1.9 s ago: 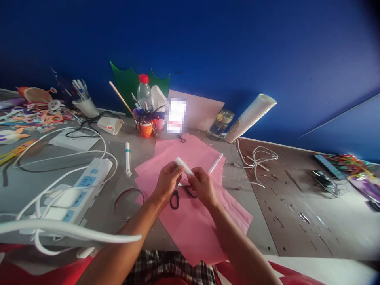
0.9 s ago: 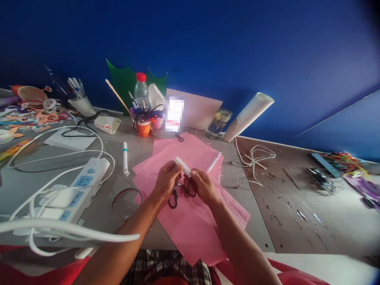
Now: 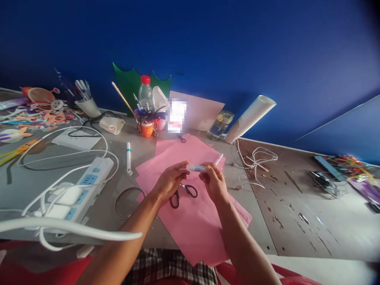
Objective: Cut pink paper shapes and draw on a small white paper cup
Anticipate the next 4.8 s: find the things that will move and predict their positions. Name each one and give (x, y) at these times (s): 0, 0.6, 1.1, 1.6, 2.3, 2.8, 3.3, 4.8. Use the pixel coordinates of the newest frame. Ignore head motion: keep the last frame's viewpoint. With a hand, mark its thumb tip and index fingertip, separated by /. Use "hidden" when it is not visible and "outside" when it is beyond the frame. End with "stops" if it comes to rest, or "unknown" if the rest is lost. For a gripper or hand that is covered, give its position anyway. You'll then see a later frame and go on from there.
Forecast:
white and blue glue stick: (198, 168) (196, 169) (197, 169) (196, 171) (209, 157) (202, 161) stops
left hand: (187, 171)/(188, 163) (189, 168)/(186, 165) (187, 169)/(187, 166) (188, 170)/(188, 168) (181, 170)/(184, 165) (177, 170)/(182, 162) (177, 170)/(182, 163) (181, 164)/(173, 170)
right hand: (207, 164)/(202, 167) (204, 165)/(200, 167) (202, 167)/(199, 168) (202, 167)/(198, 169) (210, 160)/(209, 157) (199, 166)/(195, 162) (198, 172)/(193, 161) (200, 165)/(200, 158)

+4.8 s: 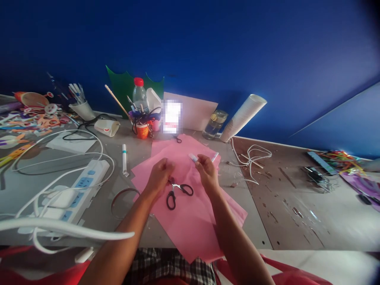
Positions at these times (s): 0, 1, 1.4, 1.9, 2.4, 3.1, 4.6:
black-handled scissors: (177, 188) (178, 182) (178, 182) (177, 185) (174, 187) (187, 176) (181, 176)
pink paper circle: (178, 165) (159, 149) (160, 149) (160, 150) (157, 149) (159, 149) (166, 151)
left hand: (176, 163)/(169, 170) (155, 153)/(156, 159) (155, 154)/(156, 160) (155, 154)/(154, 161) (152, 153)/(153, 159) (155, 153)/(155, 160) (161, 156)/(162, 166)
right hand: (195, 164)/(196, 158) (188, 189)/(188, 187) (187, 189)/(186, 189) (183, 194)/(185, 193) (182, 195)/(181, 191) (187, 182)/(181, 175) (180, 183)/(176, 177)

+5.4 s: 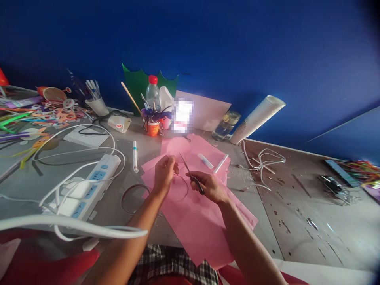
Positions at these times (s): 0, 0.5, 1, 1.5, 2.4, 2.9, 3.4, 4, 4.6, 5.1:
black-handled scissors: (192, 176) (192, 175) (192, 175) (192, 175) (191, 176) (190, 176) (204, 170) (201, 179) stops
pink paper circle: (179, 150) (180, 151) (179, 150) (180, 150) (179, 150) (179, 151) (173, 148) (183, 155) (194, 164) (194, 165)
left hand: (174, 156)/(174, 166) (176, 157)/(175, 165) (175, 157)/(175, 165) (176, 157)/(176, 165) (176, 156)/(175, 165) (176, 156)/(175, 166) (170, 153)/(169, 163) (183, 159)/(179, 164) (196, 171)/(191, 171) (196, 169)/(191, 172)
right hand: (190, 183)/(185, 176) (189, 182)/(184, 177) (189, 183)/(184, 177) (189, 183)/(184, 177) (188, 183)/(184, 176) (188, 182)/(184, 176) (202, 176)/(199, 167) (203, 167)/(199, 162) (203, 164)/(204, 171) (200, 163)/(197, 168)

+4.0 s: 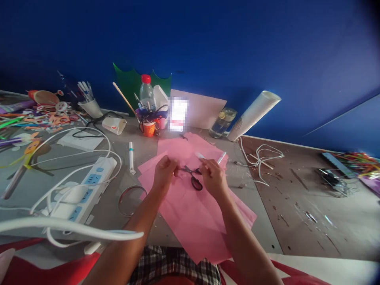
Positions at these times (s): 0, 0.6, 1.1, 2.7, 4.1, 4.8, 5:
pink paper circle: (179, 154) (191, 163) (191, 164) (190, 162) (196, 170) (197, 175) (194, 175)
left hand: (179, 159)/(176, 164) (193, 170)/(188, 170) (192, 168)/(188, 172) (191, 167)/(188, 171) (190, 175)/(192, 177) (188, 173)/(194, 165) (186, 171)/(193, 165)
right hand: (200, 166)/(196, 161) (200, 163)/(201, 170) (196, 162)/(194, 167) (200, 160)/(194, 172) (194, 171)/(193, 166) (194, 172)/(193, 170) (193, 176)/(191, 169)

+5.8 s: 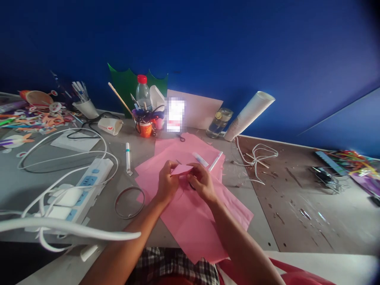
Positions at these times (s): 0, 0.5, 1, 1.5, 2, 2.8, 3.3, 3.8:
pink paper circle: (182, 169) (180, 164) (183, 163) (186, 166) (189, 163) (187, 163) (188, 166) (193, 177)
left hand: (180, 169)/(179, 169) (179, 165)/(180, 160) (184, 167)/(181, 160) (188, 169)/(184, 173) (190, 167)/(189, 178) (189, 167)/(185, 178) (189, 168)/(187, 174) (183, 173)/(187, 174)
right hand: (186, 174)/(186, 167) (186, 168)/(185, 175) (188, 168)/(189, 174) (190, 167)/(192, 173) (192, 164)/(195, 172) (190, 165)/(193, 173) (190, 164)/(194, 173) (191, 174)/(191, 171)

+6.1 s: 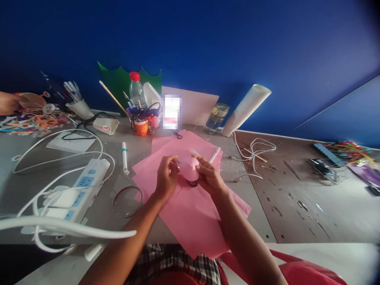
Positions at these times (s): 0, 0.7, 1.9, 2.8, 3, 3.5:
pink paper circle: (188, 167) (185, 168) (184, 162) (170, 154) (176, 157) (181, 161)
left hand: (177, 162)/(177, 159) (180, 160)/(181, 164) (180, 160)/(175, 169) (173, 158)/(167, 160) (177, 160)/(171, 161) (182, 164)/(175, 165)
right hand: (195, 166)/(193, 157) (189, 167)/(189, 155) (195, 162)/(195, 153) (199, 161)/(199, 156) stops

